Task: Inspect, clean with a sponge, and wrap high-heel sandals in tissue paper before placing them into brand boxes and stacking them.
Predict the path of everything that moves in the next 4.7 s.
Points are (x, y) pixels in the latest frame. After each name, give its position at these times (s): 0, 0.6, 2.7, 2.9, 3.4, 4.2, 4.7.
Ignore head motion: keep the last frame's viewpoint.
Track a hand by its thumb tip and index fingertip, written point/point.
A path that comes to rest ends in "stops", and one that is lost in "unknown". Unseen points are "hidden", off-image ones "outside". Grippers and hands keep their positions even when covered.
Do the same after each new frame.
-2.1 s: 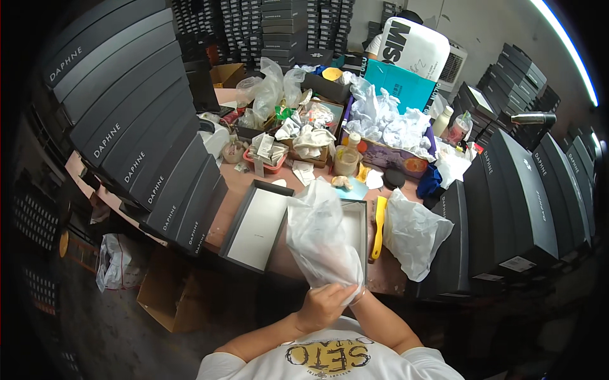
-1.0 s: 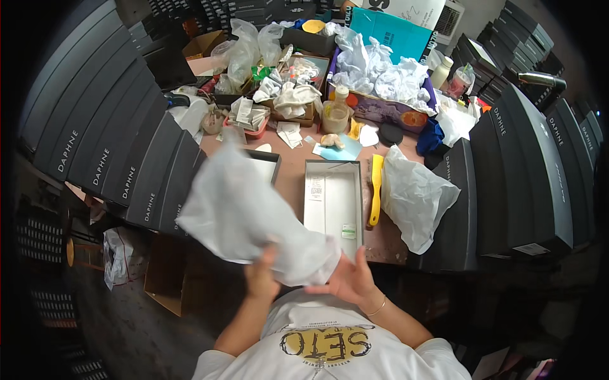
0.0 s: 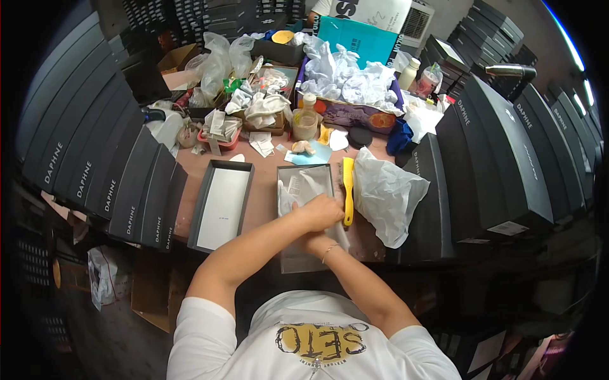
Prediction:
sandal wrapped in white tissue bag: (304, 198) (304, 233) hidden hidden hidden hidden hidden
grey shoebox base: (306, 218) (305, 222) (310, 221) (283, 215) (306, 230) (314, 240) (304, 246)
grey DAPHNE shoebox lid: (222, 206) (222, 206) (251, 177) (319, 218) (307, 214) (302, 194) (300, 178)
left hand: (334, 218)/(334, 217) (303, 217)/(300, 212) (226, 228)/(232, 228) (288, 249)/(277, 232) (278, 231)/(287, 234) (263, 212)/(285, 213) (248, 223)/(272, 212)
right hand: (290, 228)/(287, 218) (344, 241)/(337, 224) (333, 229)/(341, 204) (340, 223)/(341, 217) (327, 223)/(327, 222) (355, 200)/(330, 198) (334, 246)/(357, 192)

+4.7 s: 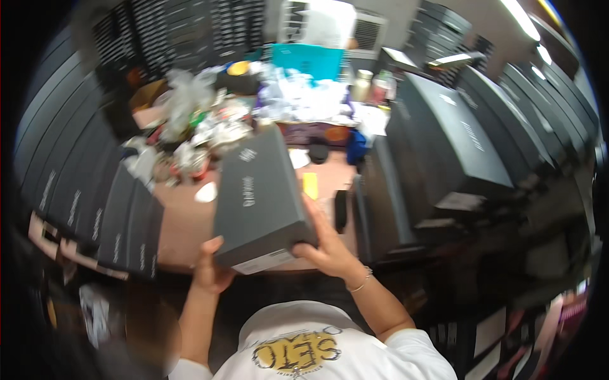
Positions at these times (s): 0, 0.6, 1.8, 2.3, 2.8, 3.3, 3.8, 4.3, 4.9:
grey shoebox base: (269, 255) (473, 146) (473, 146) (473, 146) (473, 146) (473, 146) (473, 146) (473, 146) hidden
grey DAPHNE shoebox lid: (259, 195) (469, 88) stops
grey shoebox base: hidden hidden hidden hidden (249, 279) (272, 277) (270, 236) stops
grey DAPHNE shoebox lid: hidden hidden hidden hidden (245, 235) (268, 230) (213, 219) (188, 233) (188, 233)
left hand: (215, 237)/(236, 227) (360, 280)/(387, 229) (242, 295)/(237, 285) (198, 278)/(194, 255) (219, 245)/(230, 241) (222, 238)/(236, 236) (208, 266)/(189, 229) (267, 263)/(267, 249) (245, 254)/(242, 240)
right hand: (291, 248)/(305, 196) (487, 236)/(490, 223) unknown

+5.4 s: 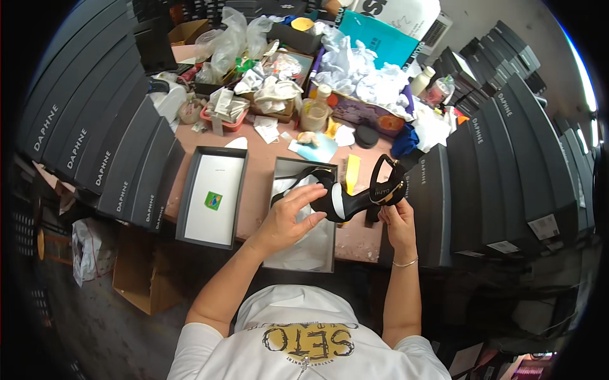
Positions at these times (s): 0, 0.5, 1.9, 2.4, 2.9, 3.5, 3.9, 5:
black high-heel sandal: (354, 199) (292, 254) (279, 231) (253, 191) (217, 204) (219, 225) (187, 202) (230, 248)
yellow brush: (352, 174) (352, 174) (352, 174) (359, 172) (280, 227) (261, 198) (272, 220) (287, 215)
white foam strap insert: (338, 200) (291, 226) hidden hidden hidden hidden hidden hidden
left hand: (319, 214)/(319, 189) (288, 264)/(303, 251) (281, 235)/(280, 221) (251, 181)/(259, 179) (213, 187)/(233, 194) (224, 203)/(223, 195) (187, 184)/(199, 182) (234, 246)/(233, 233)
right hand: (387, 201)/(382, 199) (316, 240)/(308, 233) (300, 234)/(308, 220) (355, 191)/(363, 174) (331, 233)/(316, 213) (274, 234)/(273, 208) (295, 258)/(292, 230) (319, 247)/(303, 227)

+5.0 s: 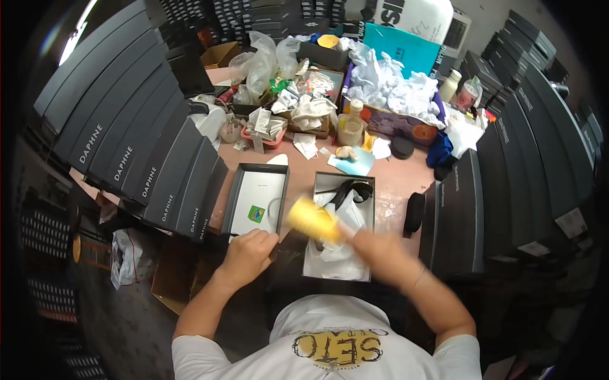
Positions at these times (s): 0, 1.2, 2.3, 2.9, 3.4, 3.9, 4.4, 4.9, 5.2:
black high-heel sandal: (269, 255) (301, 252) (302, 189) (292, 232) (287, 238) (311, 226) (295, 234) (294, 238) (283, 230)
yellow brush: (324, 224) (385, 232) stops
black oval sponge: (414, 213) (419, 199) (394, 150) (310, 238) (312, 284) (323, 225) (317, 255) (326, 215) (323, 259)
left hand: (274, 255)/(273, 242) (273, 234)/(286, 224) (282, 175)/(311, 177) (270, 219)/(295, 218) (271, 220)/(297, 224) (306, 247)/(312, 221) (281, 248)/(301, 232) (274, 250)/(301, 243) (265, 226)/(297, 226)
right hand: (355, 255)/(339, 236) (401, 211)/(416, 197) (391, 150)/(400, 138) (301, 252)/(309, 251) (302, 279)/(311, 276) (314, 225)/(318, 214) (326, 258)/(318, 246) (330, 236)/(327, 219) (338, 273)/(332, 257)

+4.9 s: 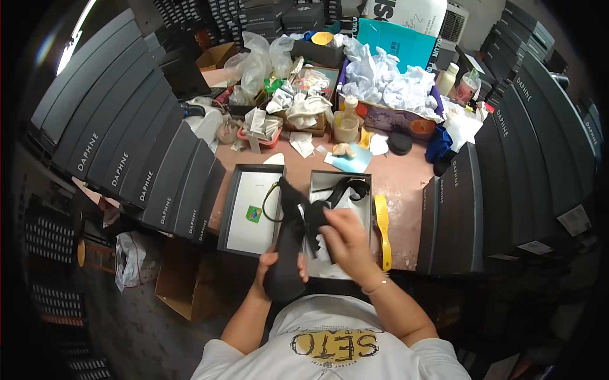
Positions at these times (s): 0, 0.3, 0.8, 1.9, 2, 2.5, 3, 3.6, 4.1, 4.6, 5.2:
black high-heel sandal: (289, 239) (270, 232) (288, 236) (275, 228) (278, 228) (296, 224) (257, 223) (258, 229) (285, 242) (286, 245) (294, 243)
black oval sponge: (319, 216) (322, 260) (312, 248) (310, 279) (306, 260) (300, 230) (388, 186) (414, 189) stops
white foam strap insert: hidden hidden hidden hidden hidden hidden hidden (354, 228) (296, 266) (300, 272) (280, 240)
left hand: (269, 252)/(297, 243) (260, 228)/(292, 227) (272, 220)/(296, 225) (255, 216)/(282, 222) (258, 217)/(285, 223) (274, 235)/(299, 227) (250, 218)/(256, 206) (266, 225)/(300, 207) (292, 225)/(322, 226) (304, 228)/(327, 233) (296, 236)/(317, 243)
right hand: (324, 236)/(320, 220) (333, 274)/(326, 258) (321, 266)/(315, 249) (309, 291)/(298, 280) (305, 285)/(295, 274) (304, 239)/(296, 220) (379, 199)/(388, 177) (342, 246)/(345, 202) (313, 278)/(288, 252) (317, 289)/(291, 262) (289, 312)/(293, 287)

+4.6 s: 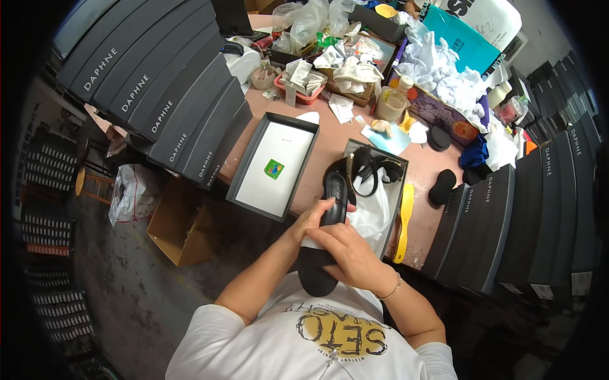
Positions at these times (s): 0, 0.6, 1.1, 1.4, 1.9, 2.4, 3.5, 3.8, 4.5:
black high-heel sandal: (328, 218) (339, 218) (297, 133) stops
black high-heel sandal: (383, 168) (383, 168) (362, 177) (359, 191) (363, 184) (335, 176) (328, 209) (322, 217) (304, 208)
black oval sponge: (442, 188) (442, 188) (442, 188) (442, 188) (442, 188) (442, 188) (329, 185) (331, 197) (329, 266)
white foam strap insert: (312, 242) (298, 203) (288, 172) (282, 155) (282, 155) (282, 155) hidden hidden hidden
white tissue wrapping: (371, 214) (371, 214) (371, 214) (371, 214) (368, 229) (379, 203) stops
left hand: (329, 196)/(351, 208) (319, 203)/(337, 216) (320, 160)/(317, 144) (346, 179)/(353, 182) (348, 169)/(358, 185) (313, 173)/(336, 184) (307, 173)/(330, 178) (301, 171)/(325, 180) (279, 174)/(324, 177)
right hand: (329, 267)/(312, 233) (296, 287)/(305, 260) (343, 209)/(359, 174) (353, 214)/(369, 180) (387, 181)/(392, 172) (364, 200)/(374, 180) (327, 201)/(333, 191) (327, 211)/(334, 209) (349, 278)/(340, 268)

